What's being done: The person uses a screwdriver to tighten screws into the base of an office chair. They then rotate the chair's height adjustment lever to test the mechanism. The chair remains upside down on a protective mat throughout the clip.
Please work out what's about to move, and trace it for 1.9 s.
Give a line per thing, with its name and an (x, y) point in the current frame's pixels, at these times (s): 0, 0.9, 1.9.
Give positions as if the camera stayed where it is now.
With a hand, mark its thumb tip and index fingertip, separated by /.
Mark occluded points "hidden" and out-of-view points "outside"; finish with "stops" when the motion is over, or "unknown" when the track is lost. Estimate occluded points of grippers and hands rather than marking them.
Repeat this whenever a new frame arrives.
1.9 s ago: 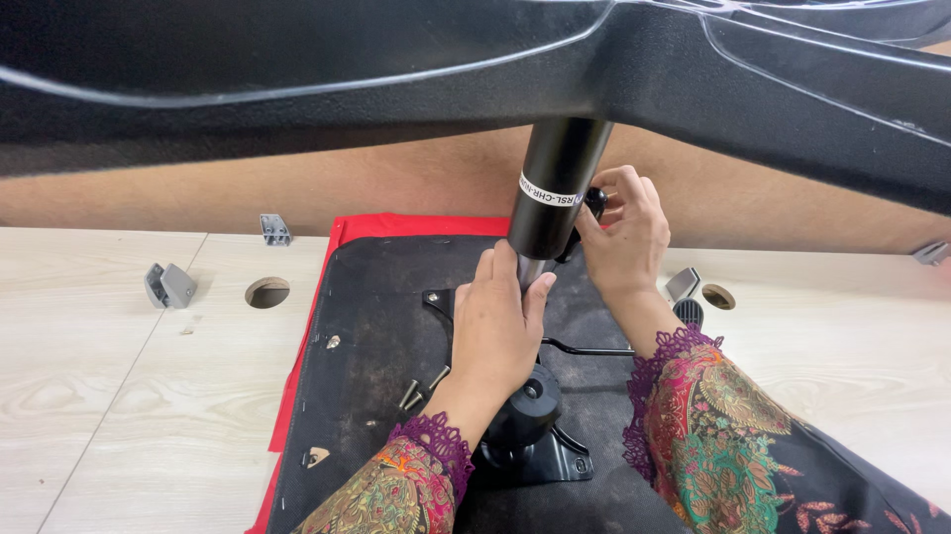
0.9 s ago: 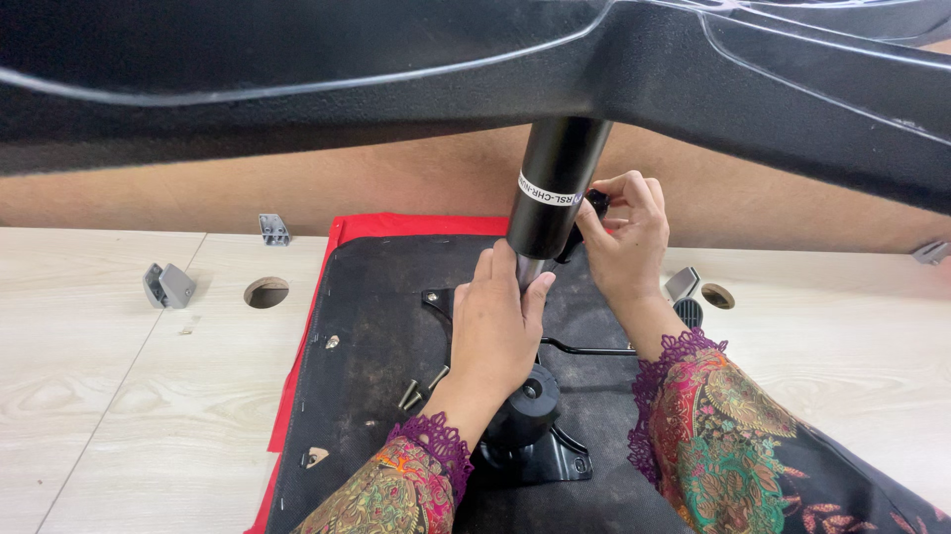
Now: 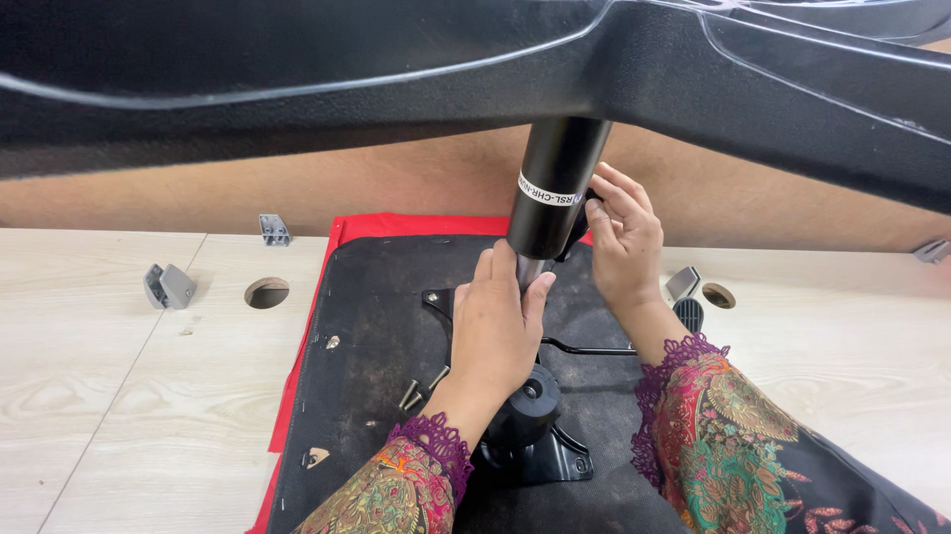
right hand: (593, 199)/(588, 174) (569, 204)/(583, 192) (580, 192)/(594, 190)

